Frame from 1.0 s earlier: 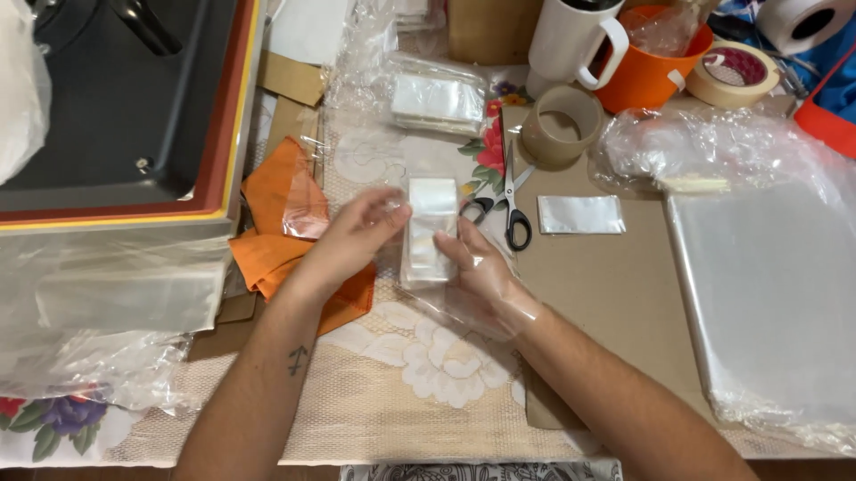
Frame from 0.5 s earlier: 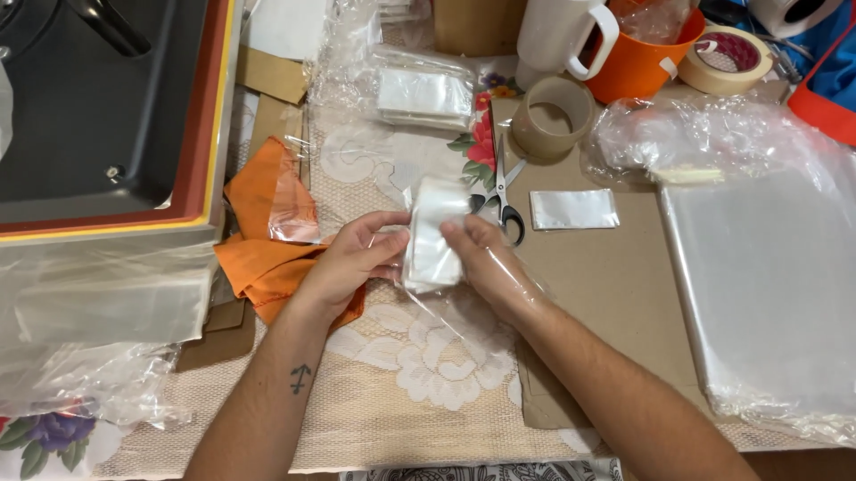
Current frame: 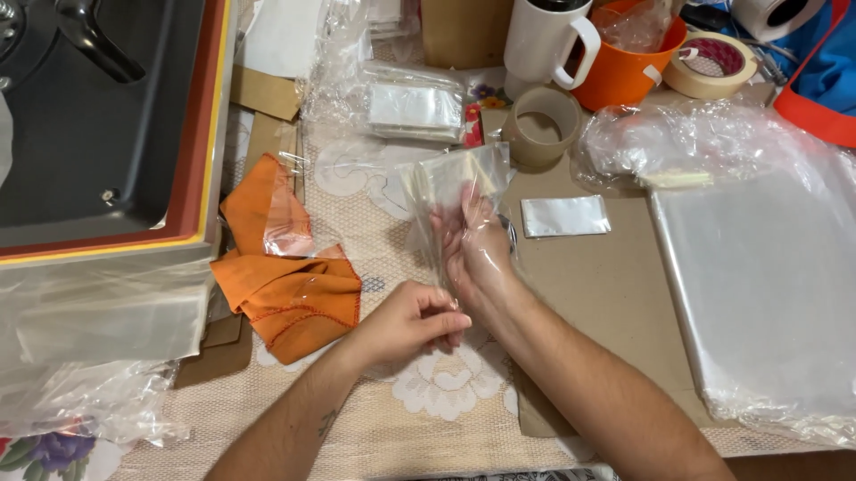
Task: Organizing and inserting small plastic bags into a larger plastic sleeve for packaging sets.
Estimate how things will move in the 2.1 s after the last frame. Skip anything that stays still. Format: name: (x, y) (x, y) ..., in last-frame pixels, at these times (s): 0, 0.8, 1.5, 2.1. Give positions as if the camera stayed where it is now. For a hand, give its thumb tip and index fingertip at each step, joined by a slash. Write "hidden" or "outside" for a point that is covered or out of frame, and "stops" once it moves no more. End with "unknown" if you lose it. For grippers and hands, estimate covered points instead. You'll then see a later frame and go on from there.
stack of small plastic bags: (452, 183) (373, 228) (394, 225) (436, 271)
clear plastic sleeve: (457, 234) (376, 202) (374, 184) (425, 224)
left hand: (472, 321)/(467, 332) (376, 229)/(380, 208) (345, 230)/(347, 199) (385, 237)/(402, 229)
right hand: (471, 184)/(467, 206) (363, 201)/(388, 185) (409, 164)/(393, 163) (483, 185)/(461, 183)

